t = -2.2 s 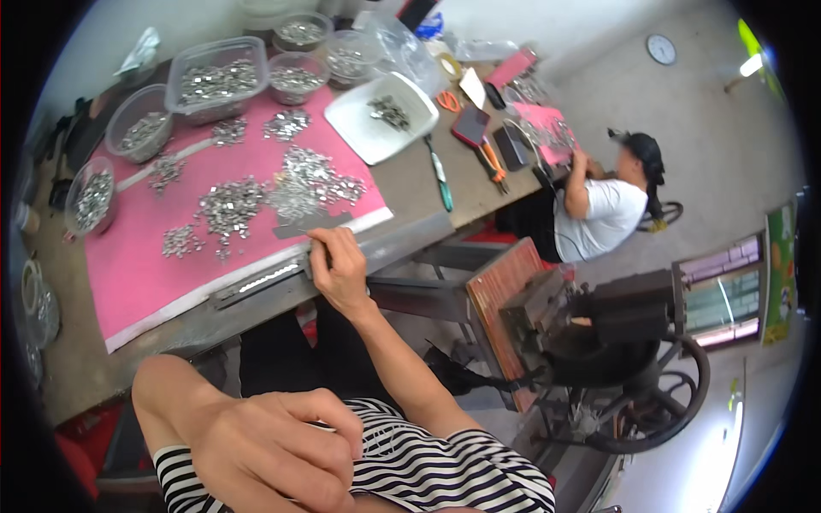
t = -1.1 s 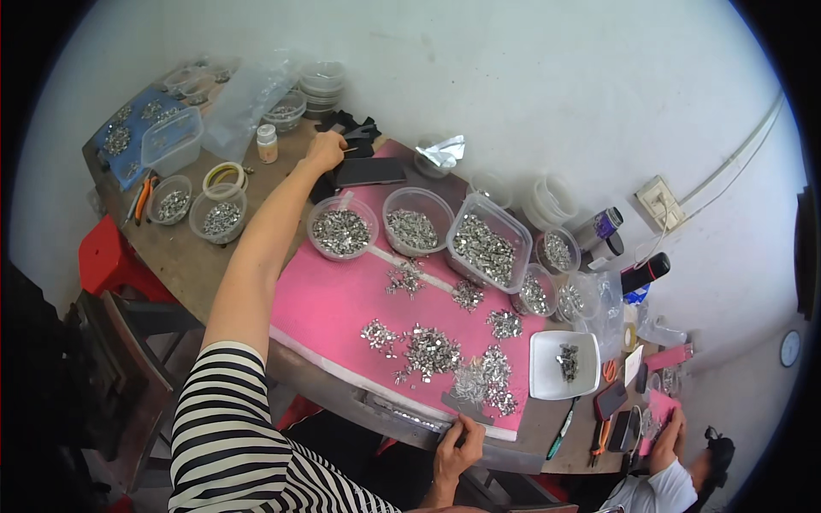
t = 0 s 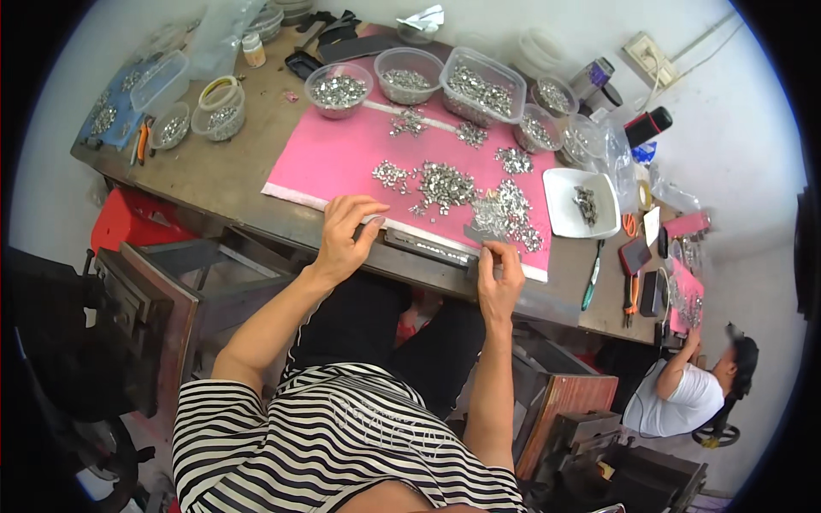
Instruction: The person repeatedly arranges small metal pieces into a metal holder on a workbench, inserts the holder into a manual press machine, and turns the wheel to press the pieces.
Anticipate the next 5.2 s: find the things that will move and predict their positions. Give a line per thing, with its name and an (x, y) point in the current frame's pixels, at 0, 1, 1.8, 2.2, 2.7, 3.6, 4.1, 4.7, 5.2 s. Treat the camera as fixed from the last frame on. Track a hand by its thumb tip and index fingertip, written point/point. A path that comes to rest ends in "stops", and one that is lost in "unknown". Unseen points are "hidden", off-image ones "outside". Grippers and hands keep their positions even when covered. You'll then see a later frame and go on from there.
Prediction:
long dark metal holder: (432, 250) (426, 248) (434, 251) (434, 251) (440, 253) (532, 344) (579, 441) (574, 437) (580, 441)
left hand: (379, 222)/(383, 208) (380, 219)/(386, 211) (428, 257)/(435, 236) (428, 259)/(437, 237) (423, 260)/(428, 225) (508, 318)/(528, 308) (595, 413)/(605, 417) (583, 431)/(594, 424) (550, 456)/(585, 431)
right hand: (486, 247)/(487, 242) (460, 226)/(463, 223) (453, 256)/(456, 251) (454, 259)/(454, 250) (473, 281)/(486, 253) (532, 382)/(558, 372) (551, 453)/(561, 466) (555, 475)/(574, 483) outside

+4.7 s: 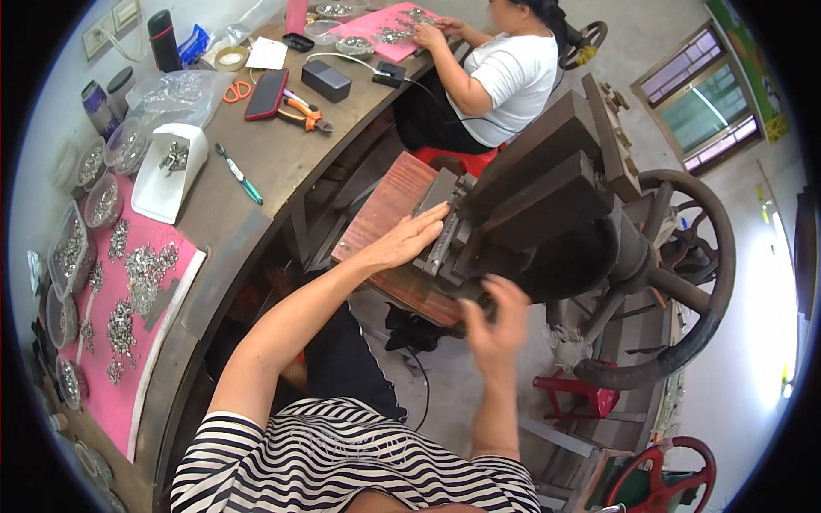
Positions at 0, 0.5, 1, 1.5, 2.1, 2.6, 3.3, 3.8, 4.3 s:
long dark metal holder: (444, 240) (445, 243) (457, 231) (455, 233) (449, 230) (454, 231) (463, 239) (310, 247) (180, 346)
black press handwheel: (648, 278) (648, 280) (651, 284) (647, 280) (640, 280) (649, 282) (649, 283) (639, 312) hidden
left hand: (439, 230)/(445, 206) (442, 291)/(438, 228) (459, 279)/(461, 223) (459, 274)/(459, 219) (455, 272)/(455, 218) (396, 190)/(401, 181) (447, 241)/(458, 214) (297, 264)/(284, 248) (176, 371)/(162, 366)
right hand: (463, 302)/(490, 283) (622, 352)/(623, 359) (722, 287)/(718, 299) (653, 353)/(659, 359) (673, 341)/(696, 341) (706, 311)/(726, 307) (740, 269)/(754, 258) (375, 275)/(380, 226) (201, 321)/(183, 313)

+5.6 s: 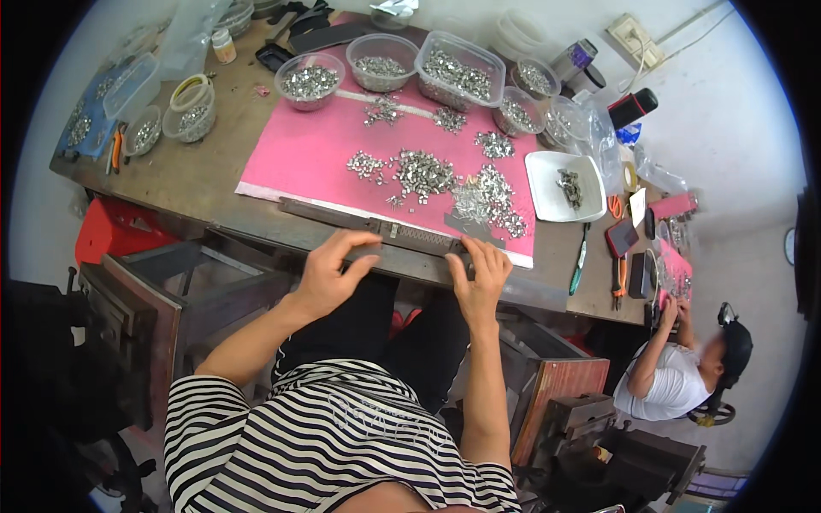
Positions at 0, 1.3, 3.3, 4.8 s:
long dark metal holder: (410, 236) (381, 233) (381, 233) (425, 247)
left hand: (374, 256)/(376, 239) (481, 234)/(498, 213) (493, 235)/(492, 229) (440, 238)/(439, 232)
right hand: (451, 255)/(467, 238) (507, 249)/(505, 238) unknown

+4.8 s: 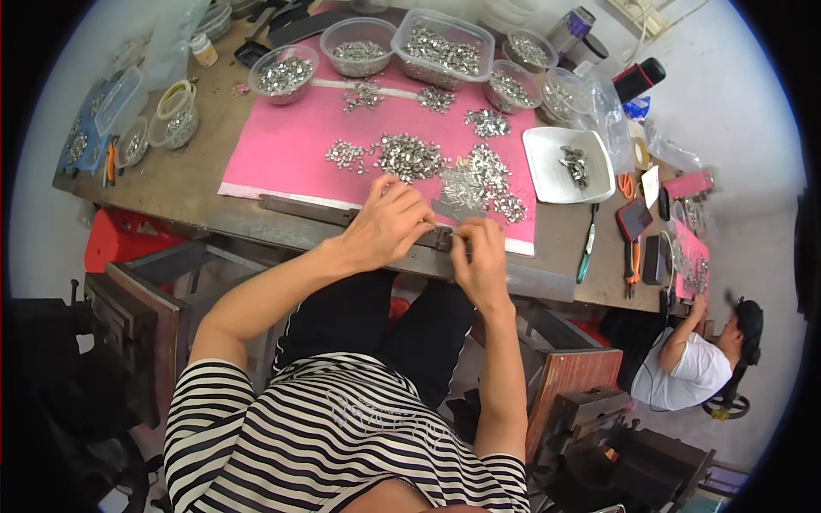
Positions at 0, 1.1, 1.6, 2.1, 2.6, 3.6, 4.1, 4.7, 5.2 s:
long dark metal holder: (417, 236) (419, 234) (421, 234) (424, 235) (426, 233) (411, 232) (416, 229) (382, 224) (382, 224)
left hand: (427, 227)/(427, 220) (422, 234)/(420, 217) (415, 232)/(416, 225) (416, 235)/(419, 227) (417, 233)/(418, 226) (415, 229)/(421, 217) (407, 227)/(420, 212) (353, 215)/(351, 179) (343, 180)/(339, 174)
right hand: (459, 237)/(464, 232) (514, 230)/(516, 222) (519, 178)/(517, 173) (517, 175)/(519, 175) (491, 235)/(495, 233) (442, 236)/(446, 232) (446, 233)/(449, 225) (437, 213)/(439, 208) (383, 170)/(383, 164)

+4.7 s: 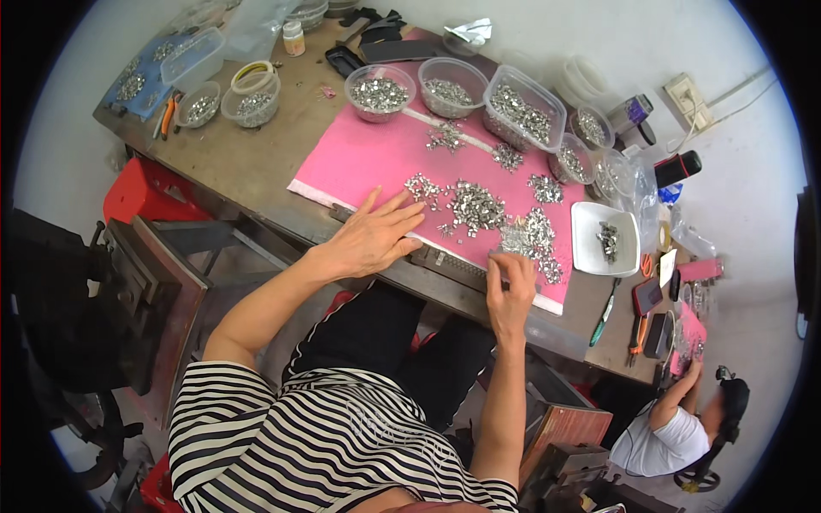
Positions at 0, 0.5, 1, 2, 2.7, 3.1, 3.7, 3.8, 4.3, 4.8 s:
left hand: (415, 246)/(418, 212) (411, 210)/(409, 204) (412, 209)/(411, 203) (414, 216)/(414, 212) (440, 257)/(441, 249) (429, 208)/(429, 202) (416, 217)/(415, 213) stops
right hand: (489, 262)/(492, 258) (447, 211)/(448, 205) (443, 209)/(448, 205) (449, 216)/(454, 213) (456, 271)/(458, 261) (451, 217)/(451, 214) (438, 211)/(443, 208) (437, 212)/(441, 208) (440, 212)/(438, 206) (446, 216)/(447, 212)

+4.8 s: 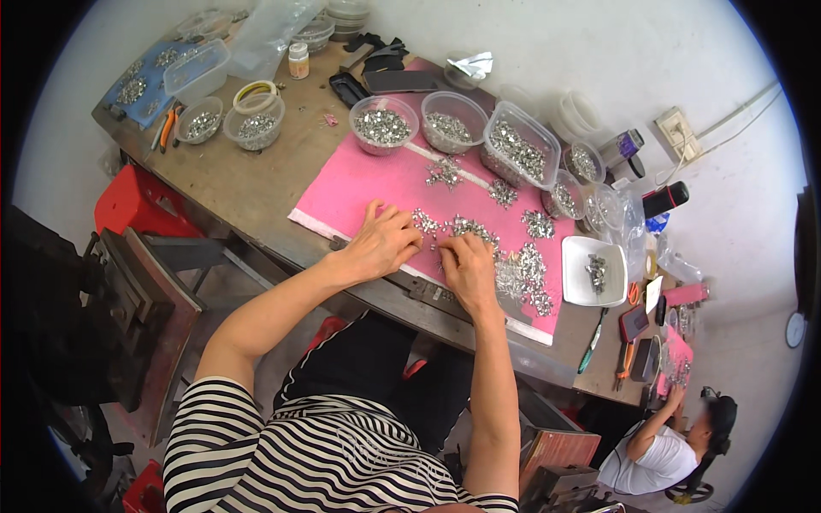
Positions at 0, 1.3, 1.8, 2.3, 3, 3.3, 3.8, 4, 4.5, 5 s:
long dark metal holder: (432, 294) (448, 304) (435, 297) (454, 304) (452, 305) (453, 303) (431, 294) stops
left hand: (413, 249)/(413, 247) (444, 303)/(444, 295) (409, 244)/(411, 241) (447, 303)/(452, 294) (446, 301)/(452, 297) (449, 299)/(454, 287) (414, 239)/(414, 235) (419, 240)/(422, 235) (417, 244)/(416, 240) (418, 244)/(415, 240)
right hand: (442, 249)/(443, 246) (459, 304)/(460, 299) (458, 310)/(459, 302) (472, 307)/(476, 301) (471, 306)/(476, 300) (472, 304)/(476, 298) (447, 257)/(449, 254) (434, 243)/(440, 241) (459, 278)/(464, 276) (461, 308)/(465, 301)

